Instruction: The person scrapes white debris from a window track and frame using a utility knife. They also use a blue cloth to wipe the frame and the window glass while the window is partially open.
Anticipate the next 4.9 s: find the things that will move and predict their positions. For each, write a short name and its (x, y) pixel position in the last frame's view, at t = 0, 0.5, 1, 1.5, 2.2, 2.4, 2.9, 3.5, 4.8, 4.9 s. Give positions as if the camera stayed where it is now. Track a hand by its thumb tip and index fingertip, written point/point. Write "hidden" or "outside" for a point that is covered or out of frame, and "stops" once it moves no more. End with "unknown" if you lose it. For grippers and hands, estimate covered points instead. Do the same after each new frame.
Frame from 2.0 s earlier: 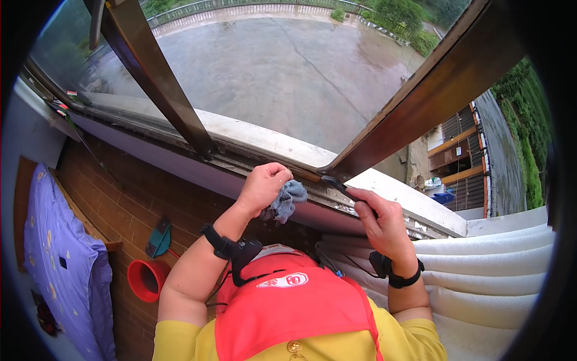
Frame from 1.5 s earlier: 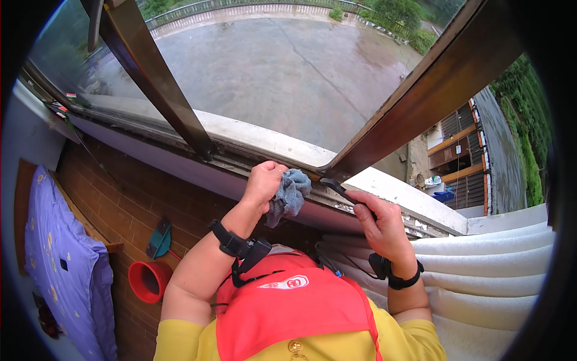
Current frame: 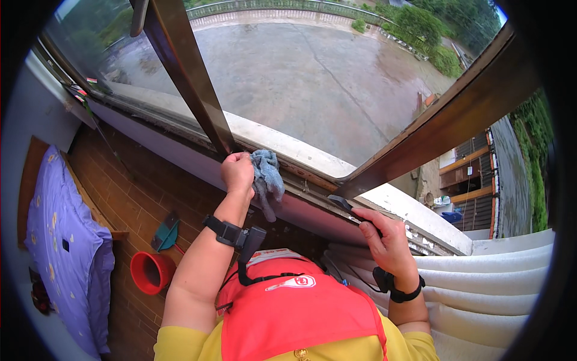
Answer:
blue cloth: (266, 179) (213, 199) (259, 210) (309, 219) (241, 263) (242, 264) (243, 262) (244, 262) (253, 261) (256, 262)
black utility knife: (345, 206) (336, 209) (344, 209) (344, 205) (241, 162) (257, 170) (247, 174) (258, 173) (309, 186) (302, 181)
left hand: (245, 151)/(249, 152) (245, 156)/(238, 150) (262, 182)/(257, 180) (310, 193)/(305, 193) (247, 244)/(243, 241) (248, 245)/(245, 240) (248, 243)/(246, 238) (246, 243)/(246, 239) (258, 242)/(258, 241) (261, 243)/(261, 242)
right hand: (363, 223)/(358, 210) (355, 224)/(350, 211) (361, 226)/(356, 213) (362, 224)/(357, 209) (257, 167)/(250, 160) (279, 179)/(274, 173) (261, 187)/(258, 177) (278, 190)/(271, 175) (330, 201)/(325, 191) (321, 194)/(313, 184)

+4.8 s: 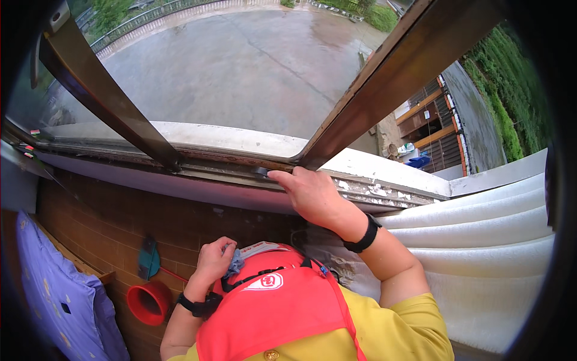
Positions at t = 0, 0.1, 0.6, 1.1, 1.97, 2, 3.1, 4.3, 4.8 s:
blue cloth: (234, 263) (237, 262) (236, 263) (244, 257) (245, 263) (245, 262) (265, 191) (236, 230) (196, 215)
black utility knife: (263, 172) (254, 170) (321, 180) (322, 155) (320, 76) (315, 79) (302, 87) (402, 119) (456, 153)
brown sliding window sash: (383, 81) (383, 81) (383, 81) (383, 81) (402, 77) (399, 75) (390, 65) (446, 132) (468, 168)
left hand: (232, 243)/(233, 241) (235, 243)/(235, 241) (231, 243)/(233, 239) (239, 240)/(241, 235) (244, 242)/(242, 240) (244, 241)/(242, 240) (339, 147)/(319, 124) (206, 201)/(202, 199) (168, 165)/(145, 160)
right hand: (289, 182)/(281, 174) (277, 177)/(267, 169) (348, 186)/(335, 183) (326, 187)/(309, 176) (317, 114)/(324, 92) (318, 116)/(324, 90) (323, 123)/(327, 101) (412, 142)/(409, 126) (465, 171)/(455, 159)

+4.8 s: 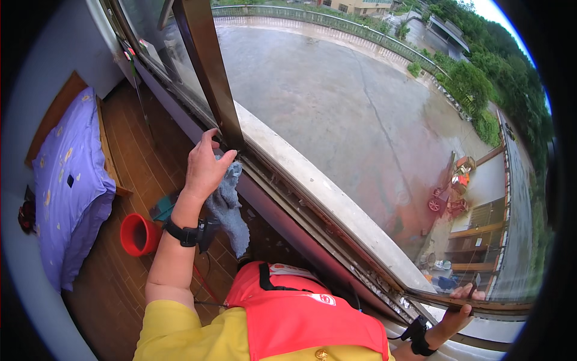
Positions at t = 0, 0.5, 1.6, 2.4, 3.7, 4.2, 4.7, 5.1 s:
blue cloth: (227, 200) (261, 190) (239, 177) (282, 195) (216, 193) (261, 204) (308, 215) (288, 251)
black utility knife: (472, 289) hidden (472, 263) (382, 121) (329, 110) (359, 128) (308, 80) hidden
brown sliding window sash with handle: (209, 72) (246, 78) (211, 71) (278, 62) (213, 77) stops
brown sliding window sash: (473, 309) (474, 301) (470, 287) (434, 161) (415, 125) (435, 160) (384, 83) (266, 62)
left hand: (232, 148)/(217, 132) (268, 165)/(252, 150) (243, 135)/(231, 126) (280, 170)/(266, 159) (285, 182)/(272, 164) (342, 216)/(328, 203) (310, 198)/(296, 194) (292, 223)/(284, 223)
right hand: (468, 310)/(468, 294) (481, 319)/(471, 291) (477, 307)/(465, 278) (424, 206)/(391, 134) (336, 164)/(349, 131) (361, 178)/(374, 149) (312, 132)/(321, 106) (254, 67)/(264, 51)

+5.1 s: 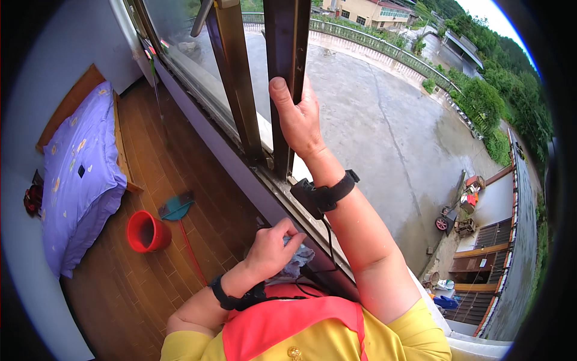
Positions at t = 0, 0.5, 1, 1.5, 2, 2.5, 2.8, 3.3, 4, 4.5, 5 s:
blue cloth: (294, 262) (284, 268) (275, 276) (263, 273) (257, 273) (259, 269) (251, 268) (250, 259) stops
black utility knife: hidden hidden hidden (303, 103) (273, 170) (279, 172) (315, 215) (307, 197) (270, 172) (327, 220) (343, 242)
brown sliding window sash: (287, 77) (276, 91) (257, 94) (260, 88) stops
left hand: (300, 235)/(292, 234) (290, 246)/(281, 246) (278, 253)/(272, 253) (266, 251)/(261, 251) (258, 251)/(253, 252) (260, 247)/(255, 248) (253, 244)/(249, 246) (250, 236)/(247, 239) stops
right hand: (275, 80)/(284, 64) (307, 65)/(288, 60) (285, 62)/(271, 53) (315, 111)/(313, 106) (287, 184)/(283, 170) (296, 194)/(292, 179) (324, 222)/(320, 210) (330, 217)/(318, 206) (293, 190)/(280, 178) (351, 236)/(335, 225) (366, 253)/(350, 246)

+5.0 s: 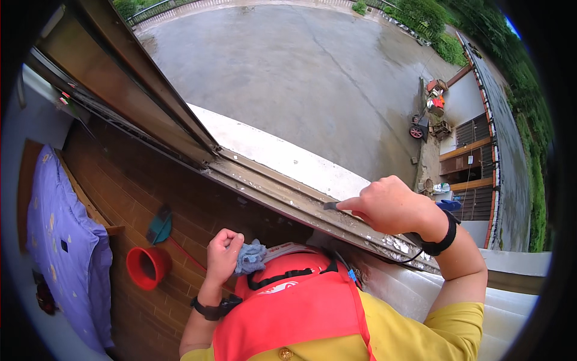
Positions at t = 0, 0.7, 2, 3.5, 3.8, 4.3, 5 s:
blue cloth: (251, 257) (238, 256) (242, 255) (320, 276) (323, 278) (325, 278) (328, 275)
black utility knife: (332, 206) (247, 184) (293, 207) (442, 272) (459, 280) (453, 274) (460, 285)
left hand: (240, 232)/(239, 238) (226, 235)/(227, 235) (235, 233)/(236, 234) (325, 258)/(325, 257) (327, 261)/(327, 261) (330, 260)/(330, 260) (333, 259)/(333, 259)
right hand: (360, 210)/(341, 207) (253, 183)/(249, 177) (325, 228)/(314, 215) (438, 282)/(441, 281) (456, 280)/(459, 282) (451, 271)/(452, 273) (460, 282)/(460, 284)

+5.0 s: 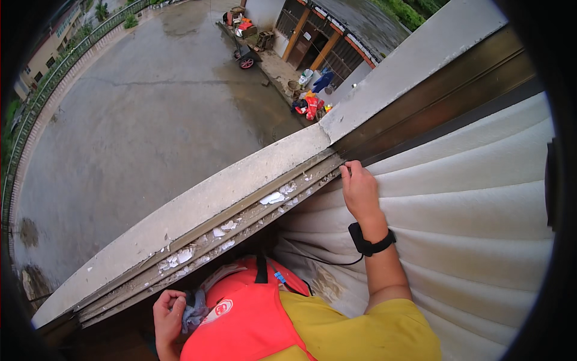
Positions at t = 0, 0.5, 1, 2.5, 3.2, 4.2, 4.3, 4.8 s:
black utility knife: (347, 168) (367, 157) hidden (338, 165) (331, 159) (332, 165) (313, 171) (328, 152)
right hand: (341, 166)/(347, 166) (356, 151)/(359, 155) (342, 158)/(349, 163) (332, 166)/(337, 158) (322, 172)/(323, 166) (325, 166)/(330, 160) (302, 181)/(307, 171) (326, 153)/(332, 154)

